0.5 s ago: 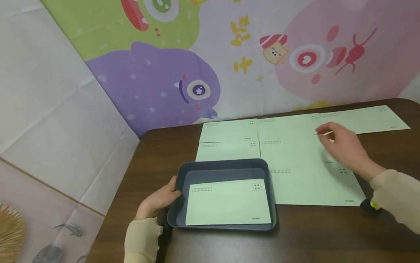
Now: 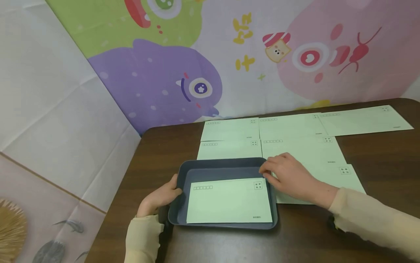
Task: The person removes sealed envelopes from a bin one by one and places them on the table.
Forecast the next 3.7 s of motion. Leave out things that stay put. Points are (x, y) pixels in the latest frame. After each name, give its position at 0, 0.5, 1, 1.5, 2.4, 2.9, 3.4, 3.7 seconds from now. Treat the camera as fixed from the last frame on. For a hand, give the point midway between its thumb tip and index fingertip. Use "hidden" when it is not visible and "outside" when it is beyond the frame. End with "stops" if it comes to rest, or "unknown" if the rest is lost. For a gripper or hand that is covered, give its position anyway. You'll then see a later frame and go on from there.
pale green envelope: (229, 201) (229, 201) (229, 201) (229, 200) (228, 194) (225, 190) (245, 185) (264, 178)
right hand: (258, 172) (253, 191) (254, 191) (254, 190) (253, 178) (251, 171) (267, 152) (291, 142)

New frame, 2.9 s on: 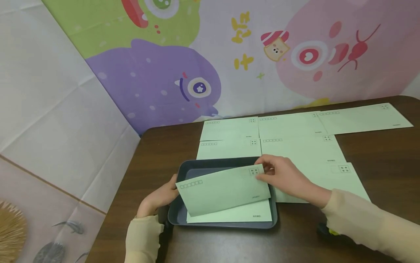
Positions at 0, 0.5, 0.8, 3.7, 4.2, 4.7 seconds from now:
pale green envelope: (224, 190) (244, 185) (263, 177) hidden (384, 150) (384, 150)
right hand: (251, 170) (266, 152) (290, 141) unknown

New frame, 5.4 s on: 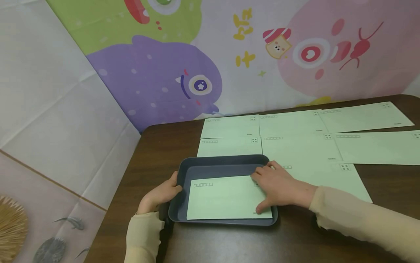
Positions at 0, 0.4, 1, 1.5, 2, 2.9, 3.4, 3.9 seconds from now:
pale green envelope: (229, 197) (230, 196) (231, 193) (226, 189) (223, 188) (227, 184) (240, 176) (271, 170)
right hand: (251, 193) (252, 193) (252, 189) (244, 180) (246, 170) (254, 172) (270, 167) (302, 162)

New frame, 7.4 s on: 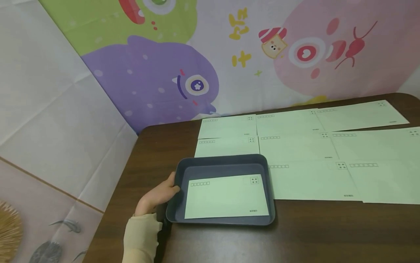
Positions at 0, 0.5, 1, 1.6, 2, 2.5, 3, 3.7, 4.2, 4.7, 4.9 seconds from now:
pale green envelope: (226, 197) (226, 197) (226, 197) (226, 197) (226, 197) (226, 197) (225, 200) (225, 196) (224, 195) (226, 184) (228, 177)

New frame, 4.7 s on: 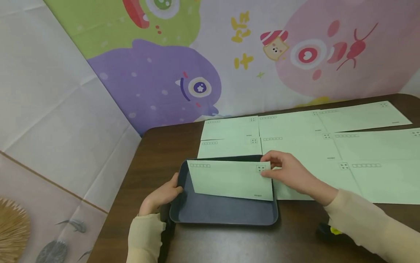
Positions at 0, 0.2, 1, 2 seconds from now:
pale green envelope: (232, 179) (234, 172) (318, 203) (336, 224)
right hand: (256, 166) (263, 161) (341, 168) (352, 194)

